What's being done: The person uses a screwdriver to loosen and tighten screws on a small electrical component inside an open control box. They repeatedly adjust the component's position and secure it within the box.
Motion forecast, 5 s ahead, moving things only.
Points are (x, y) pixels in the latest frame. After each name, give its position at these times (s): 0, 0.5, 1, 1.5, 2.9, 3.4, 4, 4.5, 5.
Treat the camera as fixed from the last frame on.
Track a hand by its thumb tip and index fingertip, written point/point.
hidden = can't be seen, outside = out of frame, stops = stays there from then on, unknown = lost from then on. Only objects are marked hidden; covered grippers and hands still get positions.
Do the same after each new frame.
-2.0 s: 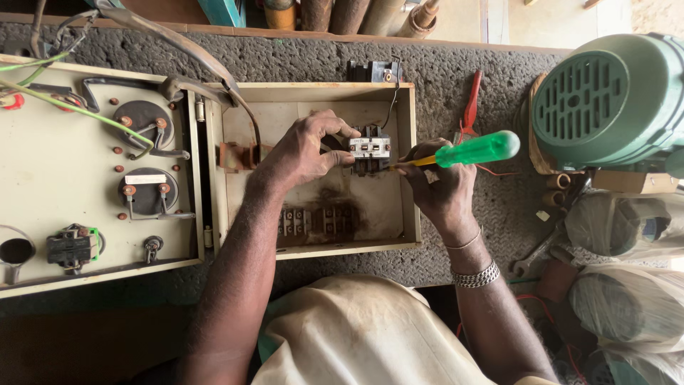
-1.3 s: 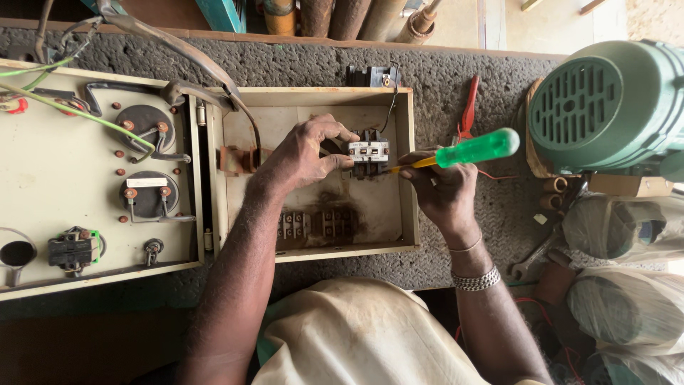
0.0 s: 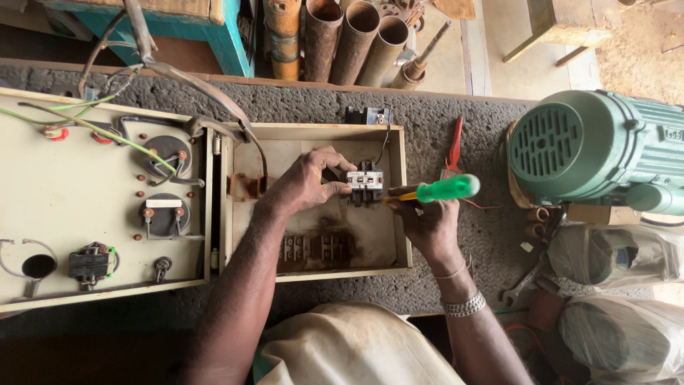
green-handled screwdriver with yellow shaft: (425, 192) (428, 206) (419, 217) (415, 198) (411, 203) (410, 201) (406, 206) (426, 199) (425, 197)
right hand: (391, 197)/(393, 191) (392, 206)/(406, 182) (411, 222)/(429, 187) (430, 217)/(456, 187) (424, 215)/(465, 196) (422, 208)/(462, 195) (424, 210)/(449, 196) (438, 192)/(497, 182) (439, 202)/(463, 189)

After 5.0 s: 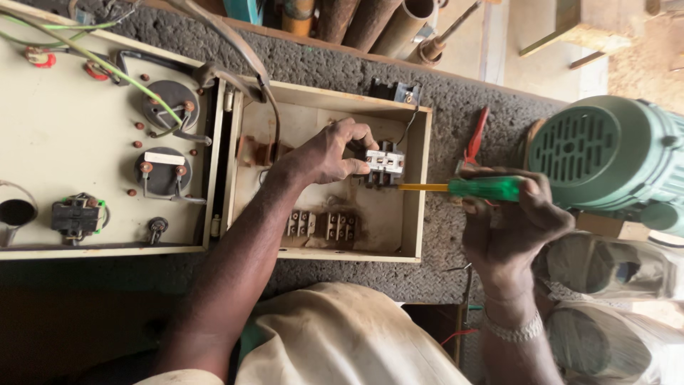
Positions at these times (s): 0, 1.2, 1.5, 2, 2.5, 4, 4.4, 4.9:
green-handled screwdriver with yellow shaft: (457, 188) (456, 196) (460, 200) (469, 207) (467, 205) (489, 213) (476, 223) (486, 210)
black contactor with white top: (385, 163) (381, 166) (380, 164) (383, 163) (383, 161) (390, 163) (397, 165) (358, 221)
left hand: (367, 176)/(368, 153) (379, 173)/(379, 155) (383, 176)/(385, 155) (385, 174)/(393, 153) (391, 174)/(394, 154) (395, 178)/(401, 155) (390, 179)/(406, 150) (380, 201)/(373, 161)
right hand: (471, 195)/(503, 185) (476, 206)/(476, 188) (495, 233)/(474, 214) (508, 241)/(467, 219) (495, 252)/(456, 210) (493, 229)/(492, 195) (507, 253)/(479, 211) (505, 239)/(501, 195)

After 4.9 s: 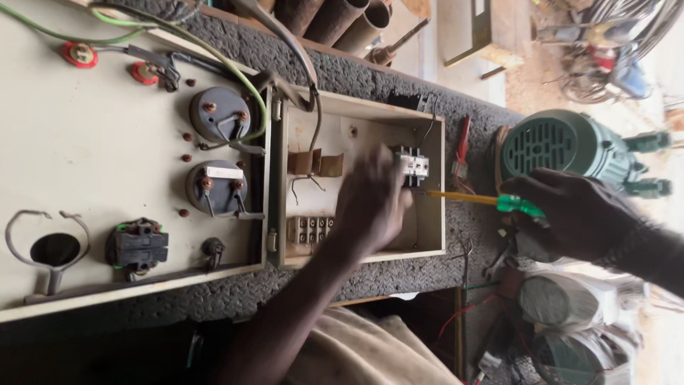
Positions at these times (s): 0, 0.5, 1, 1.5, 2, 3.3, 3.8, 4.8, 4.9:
green-handled screwdriver with yellow shaft: (500, 202) (487, 189) (486, 180) (458, 172) (460, 178) (467, 190) (467, 204) stops
cream metal control box with hinged lid: (361, 178) (351, 186) (373, 241) (367, 242) (362, 236) (360, 238) (359, 240) (357, 245) (357, 245)
left hand: (405, 200)/(401, 166) (383, 269)/(371, 270) (438, 307)/(386, 307) (425, 279)/(393, 299) (415, 269)/(389, 284) (410, 268)/(389, 292) (410, 266)/(389, 293) (412, 271)/(389, 298) (412, 272)/(389, 299)
right hand: (517, 223)/(512, 191) (490, 176)/(522, 158) (518, 174)/(525, 131) (484, 162)/(462, 149) (491, 171)/(464, 152) (500, 176)/(483, 158) (496, 190)/(498, 164) (528, 199)/(507, 175) (542, 195)/(517, 171)

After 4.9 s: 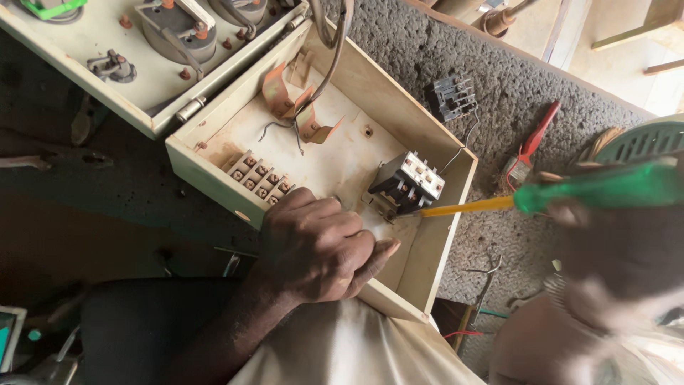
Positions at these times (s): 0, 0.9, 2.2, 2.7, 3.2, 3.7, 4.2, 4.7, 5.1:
green-handled screwdriver with yellow shaft: (524, 200) (517, 205) (476, 171) (477, 155) (453, 177) (601, 291) (521, 76) (486, 103) (486, 109)
black contactor with white top: (413, 183) (413, 183) (413, 183) (413, 183) (413, 183) (429, 166) (419, 178) (427, 179) (426, 179)
cream metal control box with hinged lid: (328, 174) (328, 175) (347, 149) (352, 149) (355, 151) (362, 145) stops
left hand: (391, 243)/(344, 260) (352, 319)/(334, 272) (362, 277)/(354, 250) (366, 280)/(358, 247) (378, 253)/(355, 241) (428, 162)/(391, 125) (419, 153)/(380, 165) (427, 154)/(390, 159) (424, 157)/(390, 160)
right hand: (661, 210)/(627, 162) (546, 196)/(675, 180) (604, 218)/(594, 210) (634, 192)/(521, 228) (599, 270)/(500, 224) outside outside/(616, 107) outside/(546, 115) outside/(549, 121)

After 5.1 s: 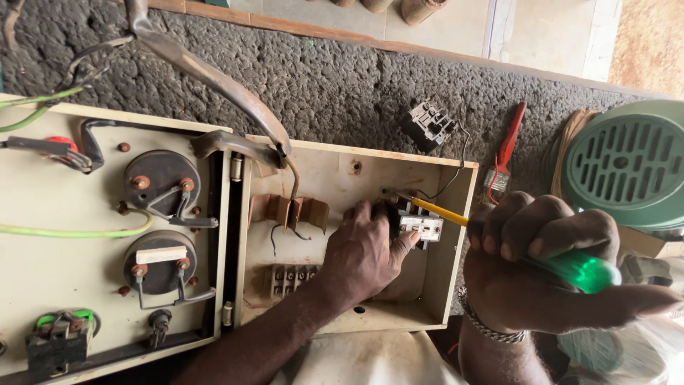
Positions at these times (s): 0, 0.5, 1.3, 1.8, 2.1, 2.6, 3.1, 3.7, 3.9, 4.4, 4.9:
green-handled screwdriver with yellow shaft: (470, 224) (467, 225) (453, 222) (458, 226) (457, 226) (453, 233) (466, 241) (461, 220) (457, 231) (455, 223) (500, 271)
black contactor with white top: (418, 226) (418, 229) (420, 228) (420, 228) (420, 228) (419, 228) (421, 233) (422, 229) (421, 228) (419, 226) (398, 214)
right hand: outside/(535, 257) outside/(533, 263) (628, 299)/(513, 227) (639, 326)/(523, 247) (639, 322)/(521, 251) (611, 320)/(504, 256) (611, 318)/(550, 288) (609, 265)/(539, 264) (608, 294)/(532, 276) (603, 275)/(521, 278) (543, 340)/(468, 256)

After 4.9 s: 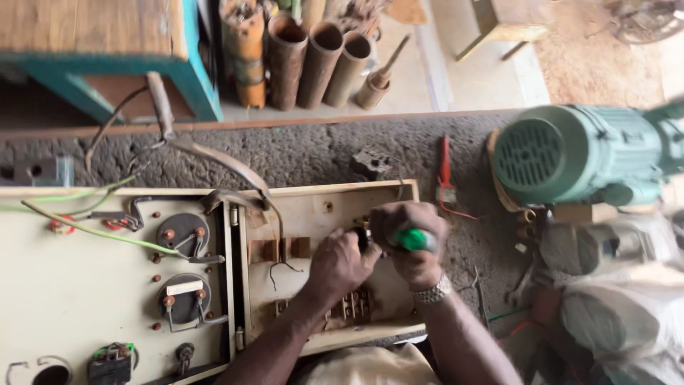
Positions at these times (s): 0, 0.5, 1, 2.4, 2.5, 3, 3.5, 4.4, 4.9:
green-handled screwdriver with yellow shaft: (408, 238) (510, 222) (508, 232) (483, 230) stops
black contactor with white top: (367, 235) (377, 245) stops
small black relay with wire: (372, 163) (372, 163) (362, 144) (378, 290) stops
left hand: (381, 245)/(356, 245) (380, 145)/(352, 121) (373, 139)/(368, 130) (359, 303)/(372, 289) (363, 302)/(372, 288) (363, 300)/(367, 282) stops
right hand: (422, 266)/(392, 237) (463, 200)/(470, 189) (452, 211)/(458, 194) (401, 307)/(402, 292) (400, 305)/(400, 290) (395, 301)/(396, 284) (396, 301)/(396, 280) (401, 299)/(398, 283) (404, 299)/(398, 281)

